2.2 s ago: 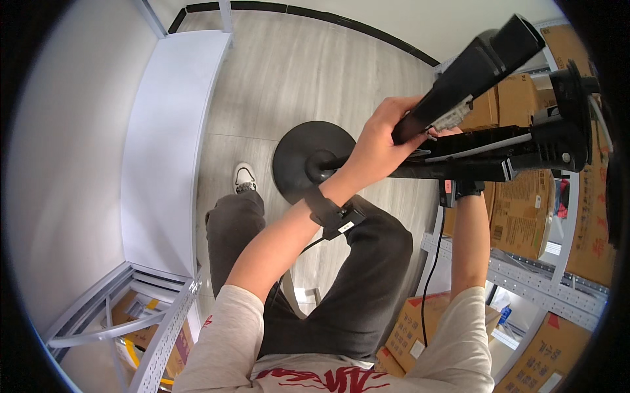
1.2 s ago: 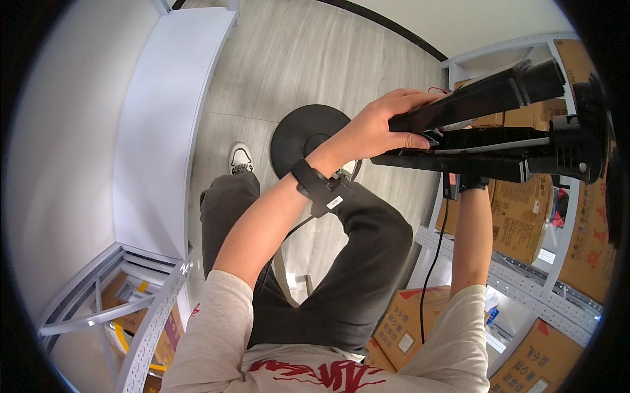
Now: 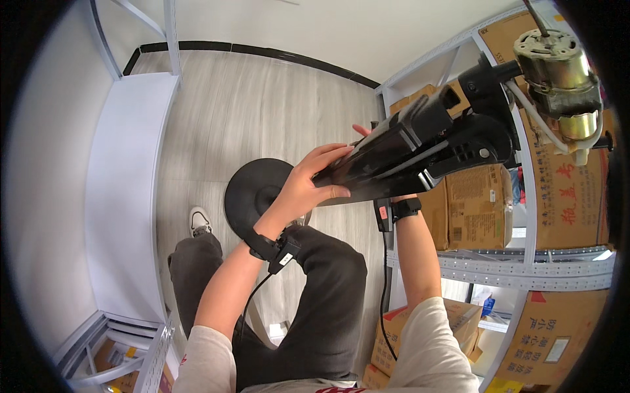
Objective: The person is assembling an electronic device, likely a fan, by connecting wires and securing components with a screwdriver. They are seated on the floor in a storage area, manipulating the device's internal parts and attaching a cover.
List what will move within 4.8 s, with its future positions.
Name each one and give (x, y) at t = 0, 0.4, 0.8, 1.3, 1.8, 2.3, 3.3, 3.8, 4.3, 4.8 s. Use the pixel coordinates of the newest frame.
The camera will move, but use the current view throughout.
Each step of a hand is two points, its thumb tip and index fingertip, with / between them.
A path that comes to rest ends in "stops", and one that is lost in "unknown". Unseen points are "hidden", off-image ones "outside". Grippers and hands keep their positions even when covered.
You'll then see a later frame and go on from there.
black control panel cover: (389, 140) (385, 143) (375, 140) (346, 109) (335, 102) (333, 102) (336, 104) (350, 113) (366, 139) (378, 152)
red and black screwdriver: (374, 126) (373, 129) (369, 134) (364, 140) (360, 144) (351, 145) (355, 143) (354, 136) (354, 129) hidden
left hand: (347, 195)/(349, 150) (343, 196)/(347, 152) (341, 195)/(341, 151) (330, 182)/(321, 144) (326, 172)/(317, 140) (324, 169)/(313, 133) (324, 171)/(317, 143) (333, 180)/(325, 146) (338, 194)/(335, 152) (343, 199)/(344, 155)
right hand: (390, 140)/(364, 131) (383, 147)/(359, 141) (377, 152)/(357, 148) (349, 149)/(349, 154) (349, 160)/(348, 163) (336, 163)/(333, 161) (339, 164)/(338, 163) (327, 168)/(324, 160) (357, 150)/(347, 146) (404, 144)/(370, 133)

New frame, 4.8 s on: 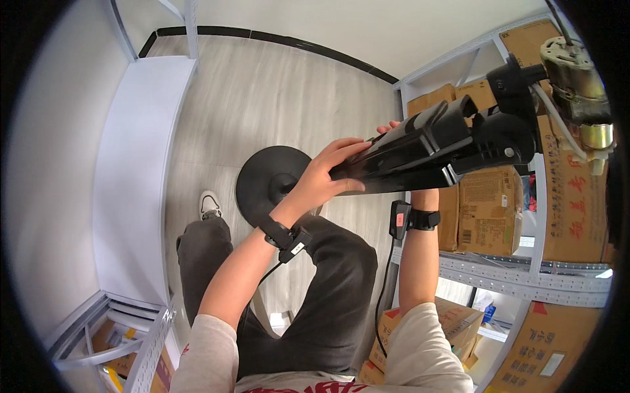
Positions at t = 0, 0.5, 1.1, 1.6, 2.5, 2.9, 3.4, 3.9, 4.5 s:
black pedestal fan body: (413, 174) (411, 173) (415, 176) (415, 177) (409, 169) (413, 168) (408, 166) (392, 134) (347, 118)
black control panel cover: (404, 144) (402, 146) (407, 151) (410, 151) (401, 148) (405, 145) (402, 145) (384, 119) hidden
red and black screwdriver: hidden hidden hidden hidden hidden hidden (373, 193) (366, 191) (348, 153)
left hand: (364, 189)/(368, 144) (364, 192)/(365, 145) (364, 179)/(370, 151) (367, 184)/(372, 150) (343, 192)/(331, 160) (342, 192)/(334, 159) (340, 193)/(334, 157) (393, 178)/(369, 130) (357, 163)/(348, 122)
right hand: (429, 139)/(395, 125) (440, 143)/(424, 128) (464, 143)/(432, 113) (450, 139)/(431, 113) (456, 129)/(431, 110) (408, 147)/(386, 134) (366, 158)/(356, 151) (363, 154)/(351, 159) (343, 149)/(335, 143)

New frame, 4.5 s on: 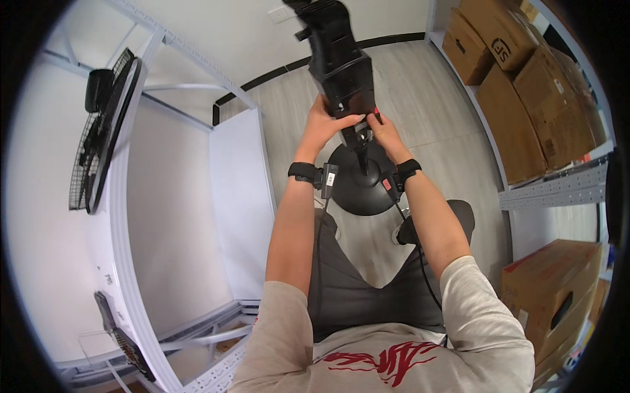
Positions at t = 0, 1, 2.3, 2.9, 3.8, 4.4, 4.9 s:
black pedestal fan body: (348, 90) (345, 117) (341, 111) (341, 114) (357, 109) (358, 116) (341, 110)
red and black screwdriver: (376, 114) (370, 136) (372, 128) (367, 130) (363, 93) (377, 97) (372, 123)
left hand: (360, 117)/(343, 93) (350, 134)/(338, 111) (355, 134)/(345, 111) (347, 134)/(337, 113) (337, 139)/(326, 112) (336, 102)/(309, 79) (347, 141)/(328, 117)
right hand: (366, 113)/(365, 112) (357, 140)/(361, 129) (359, 138)/(356, 125) (356, 145)/(354, 134) (341, 109)/(347, 85) (359, 108)/(357, 92) (355, 133)/(358, 122)

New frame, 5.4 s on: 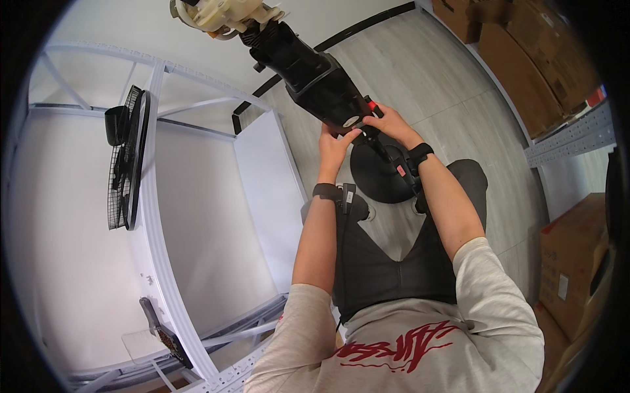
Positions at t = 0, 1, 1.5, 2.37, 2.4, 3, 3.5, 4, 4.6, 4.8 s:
red and black screwdriver: (374, 107) (403, 92) (361, 115) (141, 265) (141, 264) (147, 254) (141, 258) (140, 258) (158, 246) (157, 247)
bunch of small silver screws: hidden hidden (148, 283) (148, 283) (148, 283) (148, 283) (145, 285) (143, 289) (177, 265) (179, 264)
left hand: (358, 130)/(339, 114) (360, 126)/(338, 107) (332, 133)/(283, 112) (185, 265)/(182, 261) (185, 265)/(182, 261) (187, 263)/(184, 259) (167, 271)/(167, 254) (165, 276)/(163, 251) (176, 258)/(175, 245) (186, 254)/(184, 243)
right hand: (361, 117)/(361, 111) (389, 88)/(382, 95) (336, 124)/(352, 129) (141, 273)/(141, 265) (141, 273)/(142, 265) (145, 262)/(147, 254) (138, 265)/(139, 256) (135, 264)/(139, 253) (148, 250)/(158, 240) (148, 253)/(158, 243)

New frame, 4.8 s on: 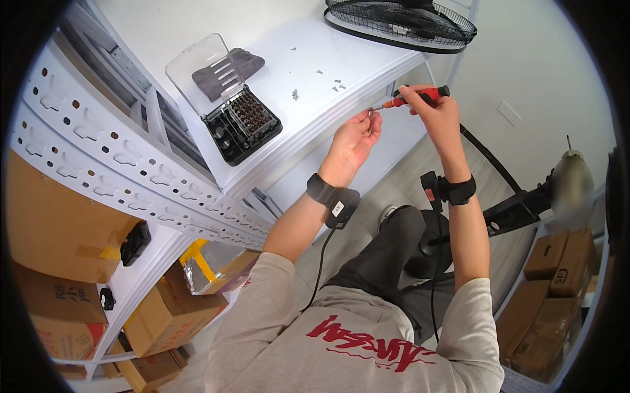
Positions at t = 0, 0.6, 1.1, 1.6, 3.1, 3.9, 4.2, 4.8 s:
red and black screwdriver: (408, 99) (411, 98) (382, 84) (385, 86) (357, 72) (473, 174) (492, 226) (491, 259)
bunch of small silver screws: (370, 115) (364, 126) (359, 126) (361, 122) (364, 139) (434, 163) (458, 202) (471, 229)
left hand: (368, 116)/(374, 109) (362, 120)/(365, 113) (357, 117)/(362, 114) (355, 110)/(364, 105) (362, 131)/(366, 126) (433, 150)/(440, 148) (461, 194)/(465, 191) (479, 216)/(479, 219)
right hand: (404, 90)/(405, 96) (409, 86)/(409, 92) (376, 81)/(377, 80) (379, 82)/(380, 82) (350, 75)/(352, 68) (473, 171)/(471, 170) (492, 222)/(491, 218) (491, 260)/(492, 255)

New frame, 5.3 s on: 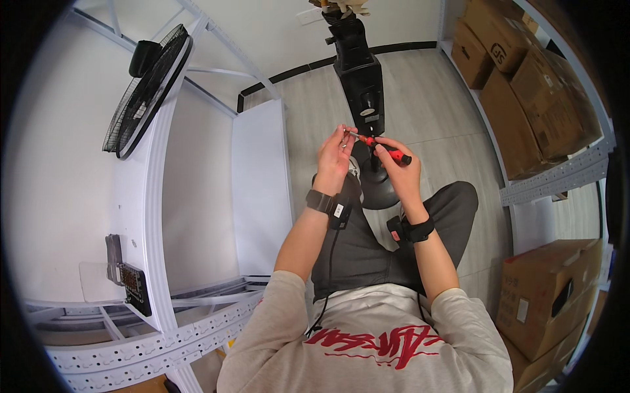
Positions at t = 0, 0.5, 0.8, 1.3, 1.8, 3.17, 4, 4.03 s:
red and black screwdriver: (380, 147) (380, 149) (376, 152) (368, 155) (377, 135) (382, 104) (369, 87) (369, 86)
left hand: (338, 126)/(342, 127) (342, 131)/(346, 132) (342, 134)/(346, 133) (337, 131)/(341, 130) (327, 109)/(332, 102) (358, 104)/(347, 94) (371, 103)/(356, 90) (371, 104)/(357, 90)
right hand: (378, 149)/(377, 141) (377, 150)/(378, 141) (373, 152)/(375, 143) (373, 161)/(375, 157) (387, 151)/(383, 144) (389, 117)/(391, 108) (374, 97)/(384, 97) (374, 96)/(385, 97)

